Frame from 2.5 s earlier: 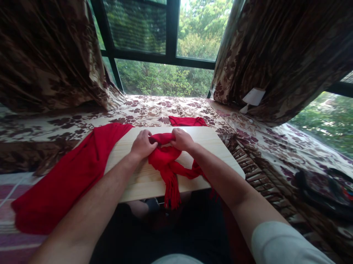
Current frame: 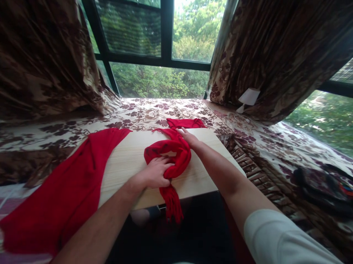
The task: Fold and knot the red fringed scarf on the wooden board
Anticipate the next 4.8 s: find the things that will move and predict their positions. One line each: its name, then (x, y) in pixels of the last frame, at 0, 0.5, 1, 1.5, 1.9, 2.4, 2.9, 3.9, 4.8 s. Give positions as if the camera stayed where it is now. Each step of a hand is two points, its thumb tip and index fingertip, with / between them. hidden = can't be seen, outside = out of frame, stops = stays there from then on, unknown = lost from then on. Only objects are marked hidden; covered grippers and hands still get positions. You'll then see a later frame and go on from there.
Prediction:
red fringed scarf: (174, 166) (173, 168) (169, 167) (170, 167) (170, 167) (175, 167) (173, 157) (175, 167) (174, 167)
left hand: (168, 182)/(177, 167) (170, 162)/(173, 158) (156, 152)/(152, 140) (156, 152)/(150, 140) (155, 152)/(149, 140) (163, 161)/(168, 157) (166, 164)/(169, 167) (166, 163)/(165, 168) (153, 153)/(154, 149)

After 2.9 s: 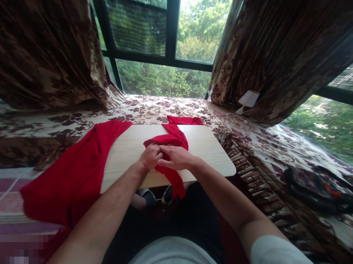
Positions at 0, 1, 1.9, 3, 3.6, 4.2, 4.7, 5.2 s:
red fringed scarf: (170, 147) (172, 157) (170, 157) (173, 158) (173, 157) (173, 155) (178, 152) (173, 149)
left hand: (163, 153)/(166, 156) (164, 153)/(162, 157) (152, 143)/(153, 139) (166, 151)/(166, 152) (165, 149)/(162, 150) (162, 150)/(165, 144) (181, 166)/(175, 155) (170, 148)/(171, 148)
right hand: (159, 161)/(159, 151) (166, 147)/(170, 147) (172, 140)/(171, 142) unknown

